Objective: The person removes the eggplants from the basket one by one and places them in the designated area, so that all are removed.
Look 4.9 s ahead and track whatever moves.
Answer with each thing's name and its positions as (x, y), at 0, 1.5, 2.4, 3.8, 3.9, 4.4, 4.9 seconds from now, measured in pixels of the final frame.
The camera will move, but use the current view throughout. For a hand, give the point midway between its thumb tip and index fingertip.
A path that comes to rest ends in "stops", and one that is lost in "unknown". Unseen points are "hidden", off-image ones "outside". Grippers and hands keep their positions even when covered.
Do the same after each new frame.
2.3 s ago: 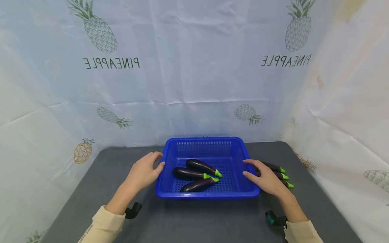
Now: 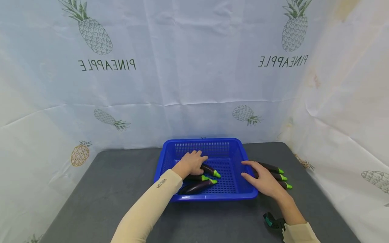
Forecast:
purple eggplant with green stem: (205, 169) (200, 159) (177, 151) (135, 163) (135, 164) (138, 170) (138, 172)
left hand: (206, 165) (199, 159) (172, 153) (131, 165) (132, 167) (135, 172) (137, 174)

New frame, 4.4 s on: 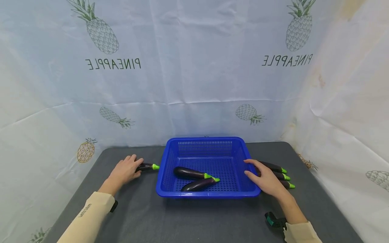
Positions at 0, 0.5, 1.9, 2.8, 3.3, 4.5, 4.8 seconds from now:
left hand: (139, 169) (141, 171) (158, 151) (187, 153) (196, 156) (201, 172) (199, 175)

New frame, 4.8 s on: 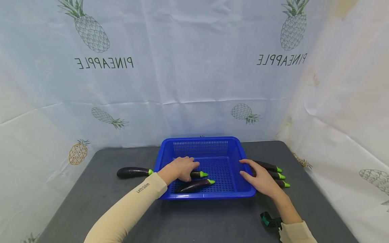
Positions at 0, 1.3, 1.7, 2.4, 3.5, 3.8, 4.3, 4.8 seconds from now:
purple eggplant with green stem: (192, 175) (189, 156) (179, 155) (154, 154) (135, 172) (136, 176) (136, 180) (137, 183)
left hand: (194, 175) (187, 158) (176, 156) (151, 156) (133, 176) (135, 181) stops

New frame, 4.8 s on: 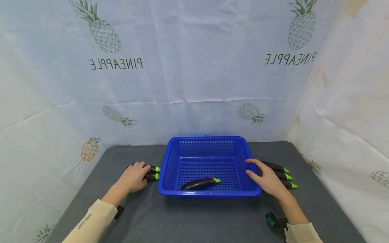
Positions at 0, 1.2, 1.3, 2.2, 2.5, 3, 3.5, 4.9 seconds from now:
purple eggplant with green stem: (199, 184) (199, 184) (199, 184) (199, 184) (199, 184) (199, 184) (204, 182) (203, 176)
left hand: (145, 179) (152, 164) (154, 165) (184, 172) (192, 176) (203, 179) stops

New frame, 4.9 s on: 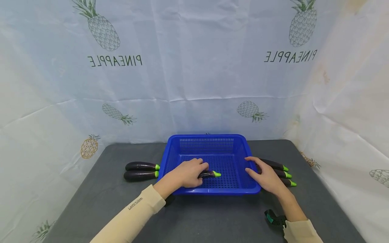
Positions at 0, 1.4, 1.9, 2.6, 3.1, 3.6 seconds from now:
purple eggplant with green stem: (203, 174) (182, 167) (165, 166) (144, 169) (142, 177) (145, 181)
left hand: (204, 178) (179, 170) (161, 170) (141, 174) (140, 181) (145, 185)

